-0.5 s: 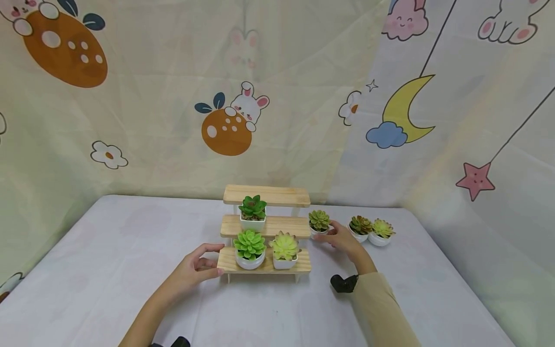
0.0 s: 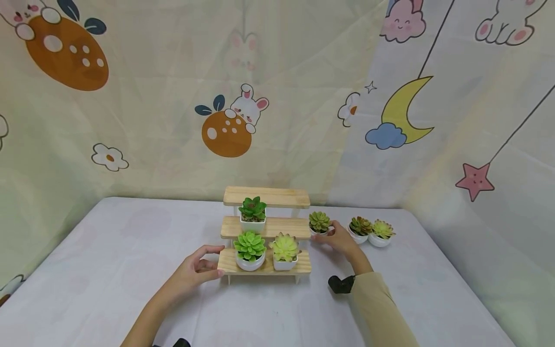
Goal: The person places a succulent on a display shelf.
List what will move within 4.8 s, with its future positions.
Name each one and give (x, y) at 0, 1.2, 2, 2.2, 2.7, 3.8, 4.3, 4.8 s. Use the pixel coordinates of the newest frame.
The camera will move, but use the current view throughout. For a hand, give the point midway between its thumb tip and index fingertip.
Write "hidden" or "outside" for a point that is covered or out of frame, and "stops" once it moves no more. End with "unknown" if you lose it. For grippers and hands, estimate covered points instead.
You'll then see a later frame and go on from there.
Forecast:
olive-green succulent in round white pot: (319, 226) (327, 221) (324, 213) (315, 212) (293, 212) (287, 212) (280, 214) (281, 216)
right hand: (323, 232) (331, 226) (324, 219) (316, 218) (293, 222) (288, 218) (281, 225) (283, 225)

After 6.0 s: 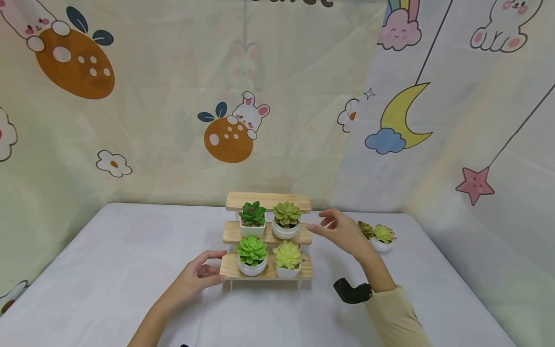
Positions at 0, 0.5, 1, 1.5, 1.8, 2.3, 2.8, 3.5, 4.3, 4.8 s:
red-tipped succulent in round white pot: (364, 230) (364, 230) (364, 230) (364, 230) (364, 230) (360, 235) (360, 237) (356, 229) (320, 189) (289, 182)
right hand: (316, 222) (365, 228) (372, 239) (366, 243) (362, 244) (363, 239) (362, 240) (357, 237) (320, 198) (289, 189)

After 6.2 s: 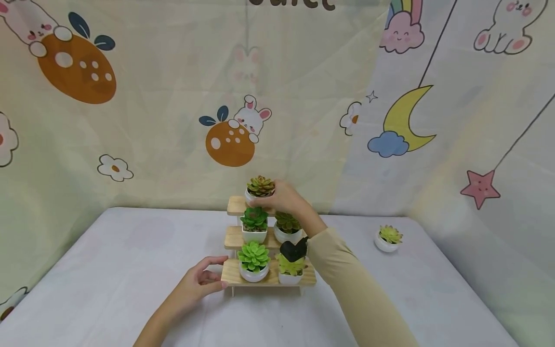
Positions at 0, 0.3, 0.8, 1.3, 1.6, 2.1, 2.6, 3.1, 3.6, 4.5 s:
right hand: (258, 196) (258, 197) (260, 195) (282, 189) (317, 192) (366, 207) (396, 222) (398, 237) (396, 242) (393, 244)

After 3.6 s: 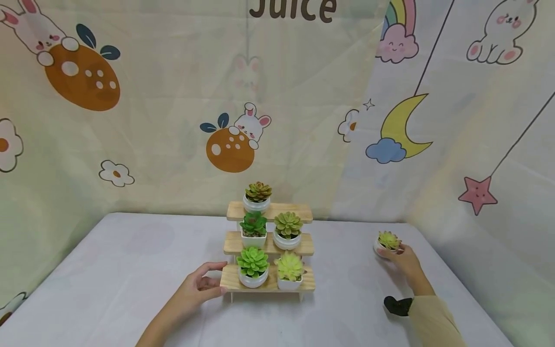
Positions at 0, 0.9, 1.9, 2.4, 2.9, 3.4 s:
pale yellow-green succulent in round white pot: (388, 245) (388, 244) (372, 228) (338, 207) (304, 199) (296, 199)
right hand: (394, 248) (392, 250) (378, 234) (341, 214) (306, 207) (301, 204)

